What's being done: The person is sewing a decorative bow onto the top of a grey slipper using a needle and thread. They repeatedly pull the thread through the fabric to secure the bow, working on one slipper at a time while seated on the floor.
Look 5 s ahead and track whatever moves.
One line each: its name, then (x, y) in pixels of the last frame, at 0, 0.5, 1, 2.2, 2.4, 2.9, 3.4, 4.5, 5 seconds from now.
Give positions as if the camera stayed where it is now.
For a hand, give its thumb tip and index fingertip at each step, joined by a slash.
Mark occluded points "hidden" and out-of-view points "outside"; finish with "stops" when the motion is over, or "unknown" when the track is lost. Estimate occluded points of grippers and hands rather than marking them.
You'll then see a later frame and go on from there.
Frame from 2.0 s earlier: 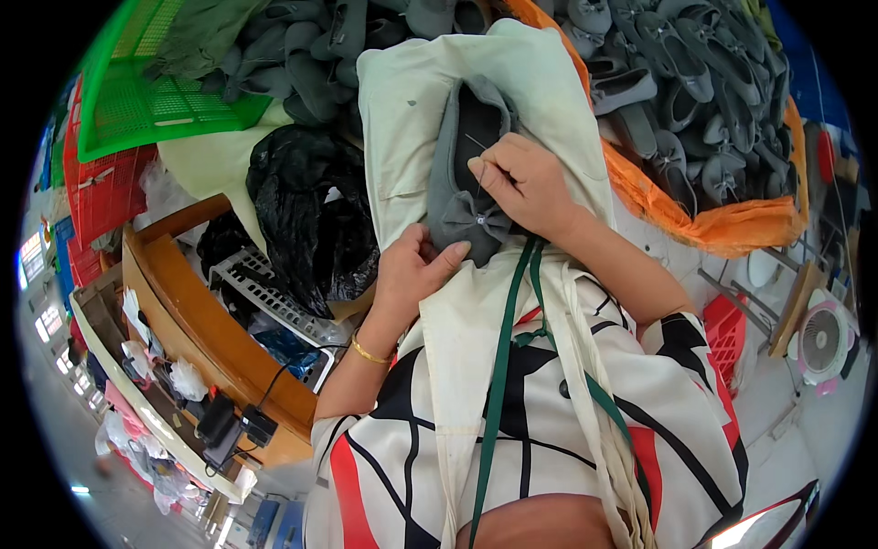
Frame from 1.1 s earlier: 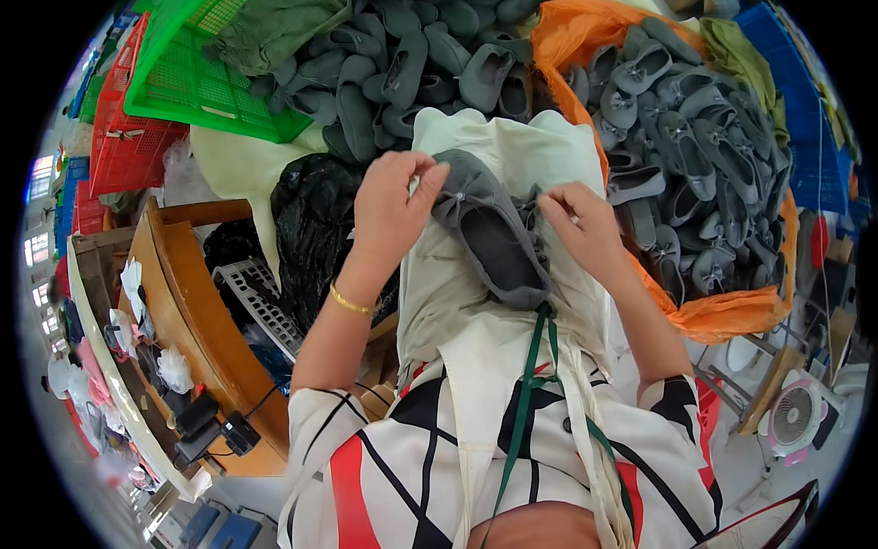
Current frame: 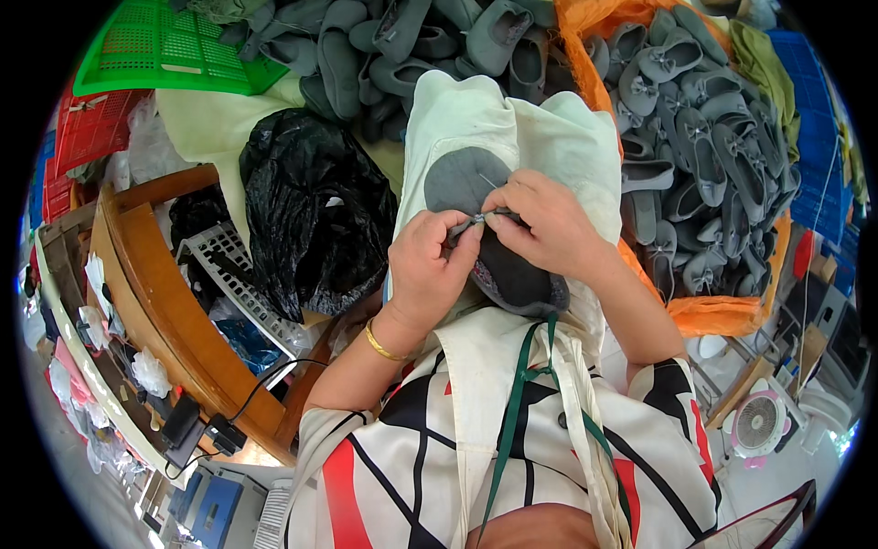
grey slipper with bow: (494, 236) (499, 233) (501, 236) (515, 229) (513, 238) (517, 236) (502, 234) (500, 233) (512, 232)
sewing needle with thread: (490, 183) (527, 199) (495, 191) (551, 205) (559, 237) (587, 303) (519, 212) (490, 202) (492, 196)
left hand: (476, 230)/(465, 221) (465, 201)/(463, 210) (460, 191)/(458, 207) (491, 215)/(482, 214) (475, 215)/(467, 218) (502, 210)/(474, 194) (472, 187)/(461, 187) (474, 185)/(472, 192) (475, 183)/(476, 188)
right hand: (499, 222)/(495, 207) (518, 225)/(538, 224) (505, 215)/(509, 208) (600, 180)/(602, 204) (612, 207)/(614, 230) (582, 303)/(590, 300) (534, 235)/(527, 230) (503, 212)/(506, 207) (516, 211)/(513, 205)

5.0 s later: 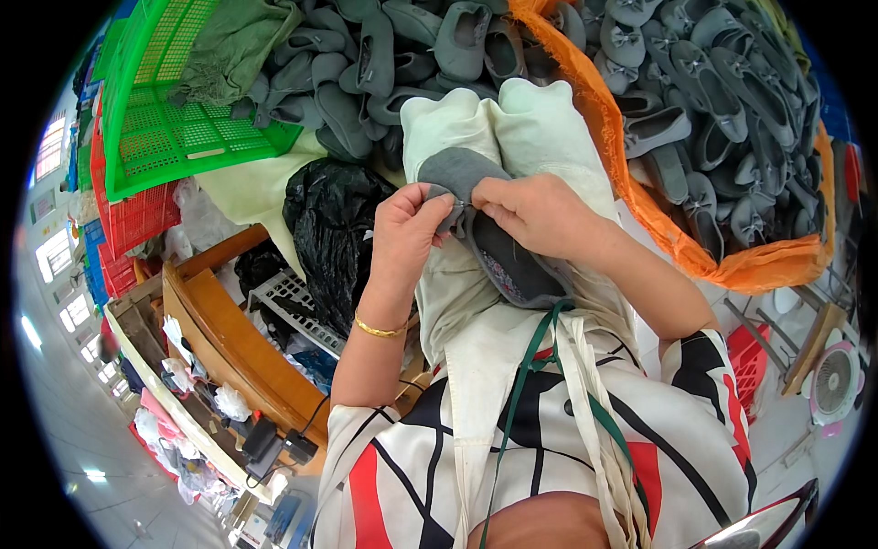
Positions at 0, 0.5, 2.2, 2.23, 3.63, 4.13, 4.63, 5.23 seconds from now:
grey slipper with bow: (494, 231) (491, 230) (501, 228) (501, 228) (502, 293) (521, 283) (507, 302) (511, 303)
sewing needle with thread: (464, 203) (461, 202) (491, 150) (491, 152) hidden hidden (565, 283) (566, 296)
left hand: (447, 196)/(451, 200) (444, 194)/(453, 195) (447, 189)/(435, 178) (451, 191)/(443, 181) (523, 258)/(525, 246) (535, 261)/(535, 251) (516, 264)/(541, 248) (519, 277)/(509, 273)
right hand: (490, 211)/(488, 205) (483, 206)/(481, 201) (519, 171)/(505, 160) (518, 170)/(505, 160) (586, 224)/(585, 251) (597, 236)/(591, 262) (584, 292)/(577, 293) (576, 323)/(571, 309)

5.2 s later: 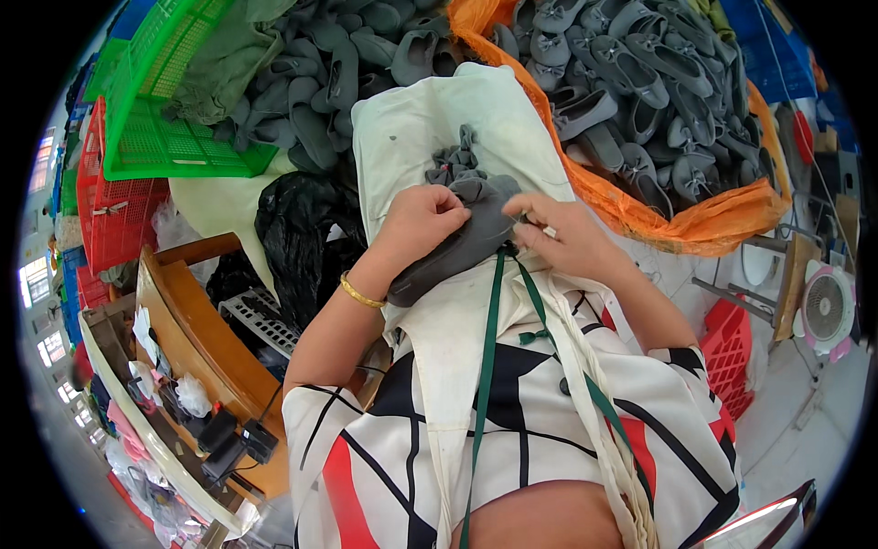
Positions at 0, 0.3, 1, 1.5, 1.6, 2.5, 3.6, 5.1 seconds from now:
grey slipper with bow: (461, 243) (459, 246) (452, 251) (462, 240) (464, 237) (467, 241) (470, 233) (459, 216)
sewing needle with thread: (505, 210) (475, 201) (464, 203) (549, 171) (551, 170) (529, 340) (550, 147) hidden
left hand: (464, 214)/(455, 216) (463, 217)/(454, 220) (458, 207)/(458, 211) (463, 203)/(440, 212) (468, 199)/(439, 212) (485, 213)/(471, 219) (465, 206)/(466, 210) (471, 175)/(471, 175)
right hand: (520, 234)/(513, 224) (493, 207)/(491, 204) (481, 195)/(481, 195) (551, 171)/(549, 177) (553, 171)/(550, 177) (533, 327)/(524, 325) (552, 147)/(547, 152) (489, 239)/(508, 221)

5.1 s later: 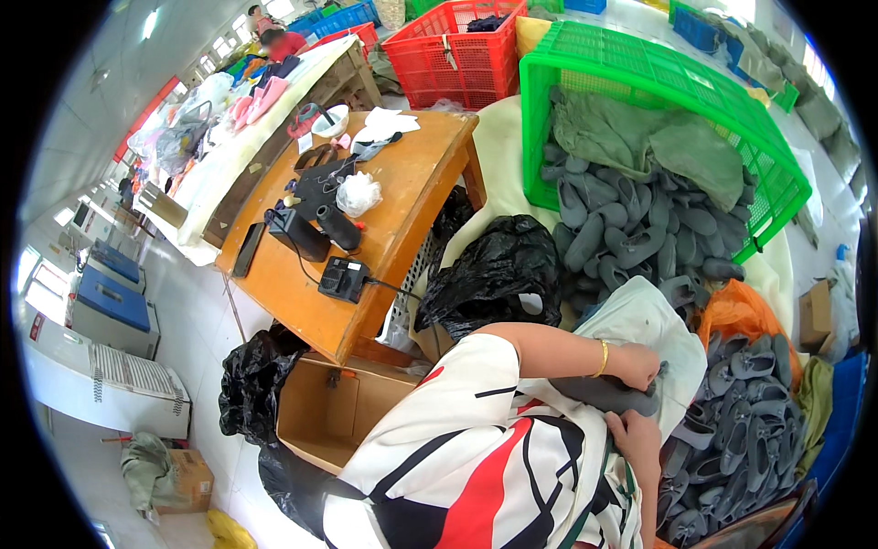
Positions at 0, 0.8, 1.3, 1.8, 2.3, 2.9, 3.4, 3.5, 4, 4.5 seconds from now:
grey slipper with bow: (606, 393) (606, 404) (608, 402) (606, 401) (606, 401) (618, 402) (623, 408) (626, 406) (627, 386) (606, 395)
sewing needle with thread: hidden hidden (644, 398) (637, 398) (637, 397) (671, 412) (685, 427) (662, 407) (668, 399) (647, 387)
left hand: (640, 386)/(638, 385) (640, 389)/(635, 388) (640, 388)/(636, 389) (636, 383)/(634, 386) (637, 385)/(634, 386) (615, 401)/(609, 398) (625, 401)/(621, 404) (627, 395)/(620, 402) (626, 399)/(629, 396) (614, 401)/(615, 400)
right hand: (613, 421)/(625, 426) (656, 424)/(650, 427) (636, 413)/(648, 420) (636, 408)/(644, 420) (635, 407)/(642, 419) (680, 416)/(675, 416) (684, 431)/(679, 430) (663, 413)/(661, 413) (650, 405)/(661, 400) (637, 392)/(642, 394)

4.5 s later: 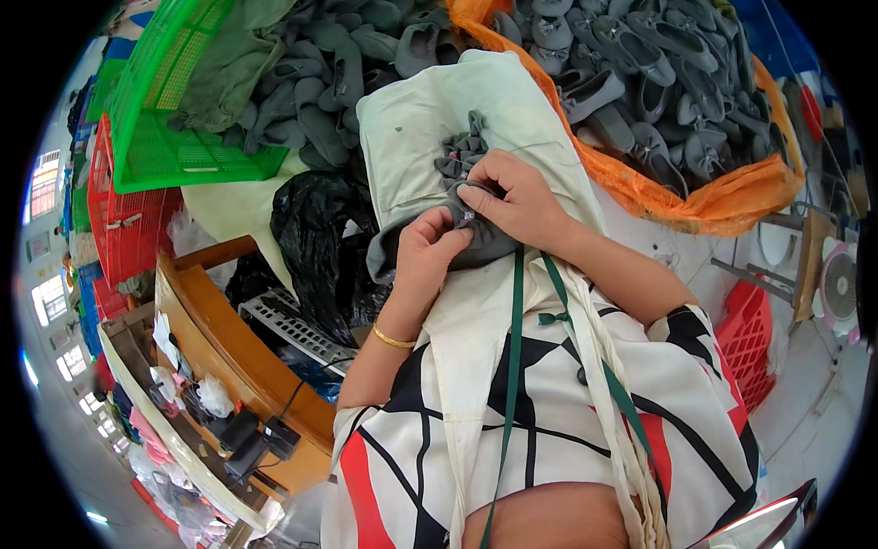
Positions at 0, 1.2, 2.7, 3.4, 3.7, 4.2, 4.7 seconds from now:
sewing needle with thread: (469, 178) (705, 139) (572, 144) hidden hidden hidden hidden
grey fabric bow: hidden hidden (461, 167) (507, 130) (486, 137) (503, 141) (509, 144)
left hand: (467, 229)/(468, 225) (449, 187)/(451, 178) (468, 165)/(463, 156) (495, 142)/(487, 134) (487, 157)/(475, 146) (498, 160)/(493, 149) (500, 166)/(489, 154)
right hand: (468, 197)/(477, 187) (704, 134)/(696, 140) (577, 154)/(577, 150) (518, 125)/(521, 130) (498, 132)/(497, 136) (506, 134)/(509, 136) (530, 112)/(524, 135)

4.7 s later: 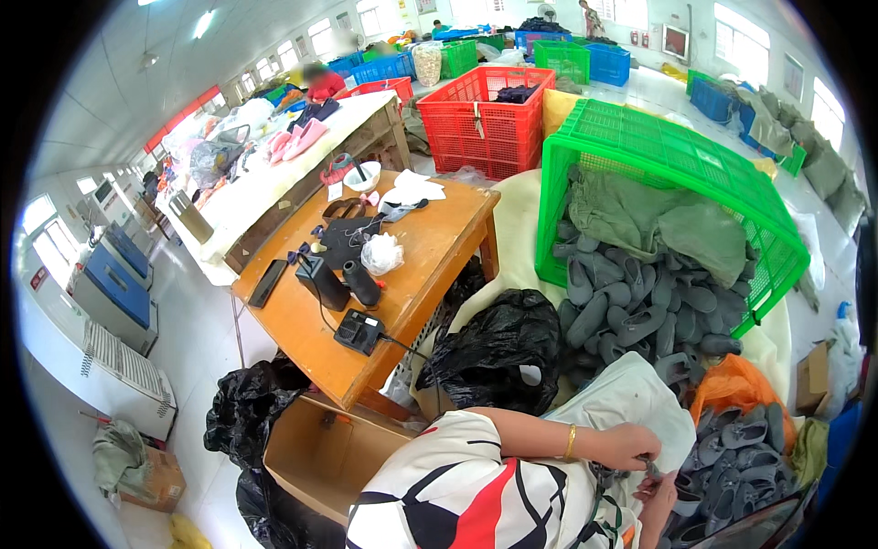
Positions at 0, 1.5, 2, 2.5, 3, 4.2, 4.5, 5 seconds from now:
sewing needle with thread: hidden (647, 474) (622, 475) (619, 475) (612, 480) (604, 476) (682, 488) (642, 457)
grey fabric bow: (650, 469) (630, 471) (620, 478) (617, 479) (609, 485) (616, 468) (621, 455) (638, 455)
left hand: (640, 471)/(645, 462) (621, 463)/(636, 459) (614, 468)/(629, 464) (612, 471)/(626, 466) (604, 478)/(618, 474) (616, 470)/(624, 464) (621, 456)/(631, 451) (638, 456)/(637, 454)
right hand: (672, 471)/(654, 475) (649, 480)/(648, 477) (626, 487)/(626, 481) (624, 487)/(622, 481) (614, 486)/(610, 487) (614, 482)/(618, 474) (697, 493)/(695, 494) (643, 464)/(647, 458)

